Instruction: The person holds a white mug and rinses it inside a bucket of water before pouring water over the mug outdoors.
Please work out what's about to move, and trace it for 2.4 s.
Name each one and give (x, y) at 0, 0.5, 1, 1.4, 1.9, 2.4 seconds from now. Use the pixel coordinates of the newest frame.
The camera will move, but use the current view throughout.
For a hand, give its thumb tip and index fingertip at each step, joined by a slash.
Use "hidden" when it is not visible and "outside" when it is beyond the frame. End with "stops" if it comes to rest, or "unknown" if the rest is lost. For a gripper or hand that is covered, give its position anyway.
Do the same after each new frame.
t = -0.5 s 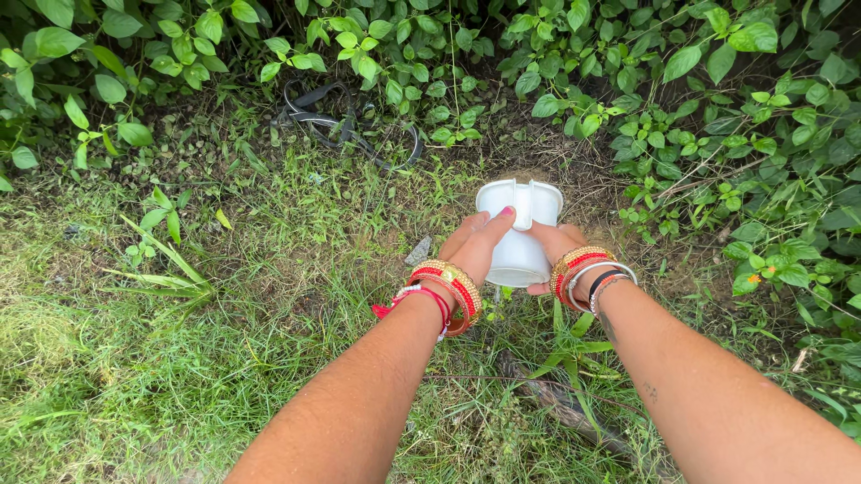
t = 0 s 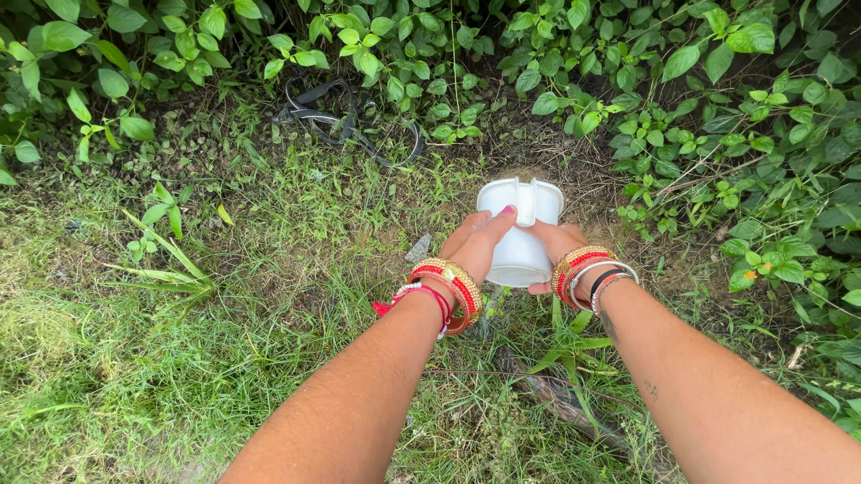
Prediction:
white plastic mug: (519, 231) (519, 233) (512, 244) (489, 236) (451, 256) (457, 271)
left hand: (510, 210)/(489, 214) (508, 211)/(490, 217) (503, 217)/(510, 238) (475, 231)/(455, 219) (425, 263)/(407, 245) (418, 288)/(396, 254)
right hand: (520, 218)/(532, 234) (523, 225)/(533, 230) (507, 251)/(551, 219) (474, 254)/(536, 210) (448, 288)/(510, 224) (441, 307)/(521, 240)

